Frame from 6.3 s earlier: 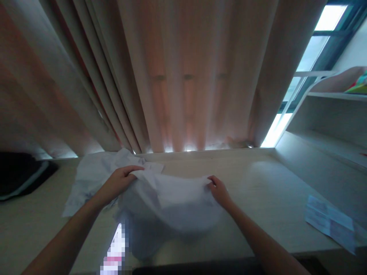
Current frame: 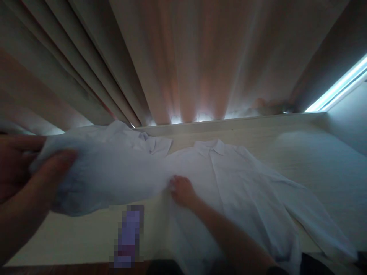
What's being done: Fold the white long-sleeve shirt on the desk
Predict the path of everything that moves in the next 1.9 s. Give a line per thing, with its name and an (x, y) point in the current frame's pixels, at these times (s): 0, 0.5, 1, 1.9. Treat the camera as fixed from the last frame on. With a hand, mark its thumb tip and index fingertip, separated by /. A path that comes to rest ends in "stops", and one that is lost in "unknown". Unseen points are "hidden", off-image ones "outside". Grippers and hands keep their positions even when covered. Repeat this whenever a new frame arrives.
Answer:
white long-sleeve shirt: (229, 205) (237, 210) (226, 207) (225, 206)

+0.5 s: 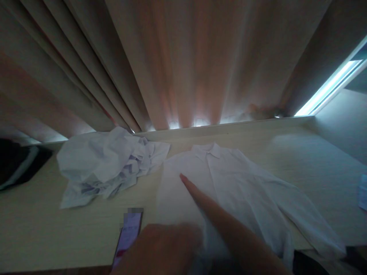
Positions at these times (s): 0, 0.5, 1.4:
left hand: (190, 255)/(189, 235) (165, 264)/(167, 250) (154, 236)/(157, 230)

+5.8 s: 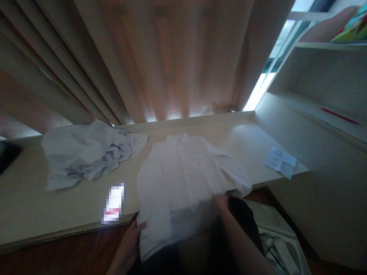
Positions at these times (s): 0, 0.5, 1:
white long-sleeve shirt: (183, 187) (186, 189) (186, 197)
left hand: (148, 222)/(147, 215) (147, 220)/(147, 210) (143, 228)/(146, 220)

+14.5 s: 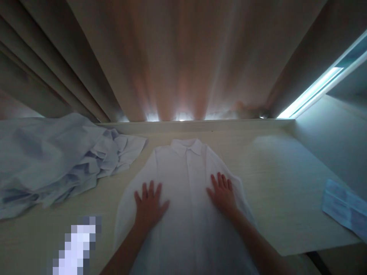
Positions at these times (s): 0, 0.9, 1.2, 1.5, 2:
left hand: (166, 200)/(159, 184) (164, 194)/(158, 179) (157, 225)/(153, 206) (155, 248)/(152, 225) (154, 247)/(151, 225)
right hand: (208, 188)/(212, 176) (208, 195)/(209, 182) (208, 215)/(209, 199) (210, 226)/(211, 208) (209, 226)/(212, 208)

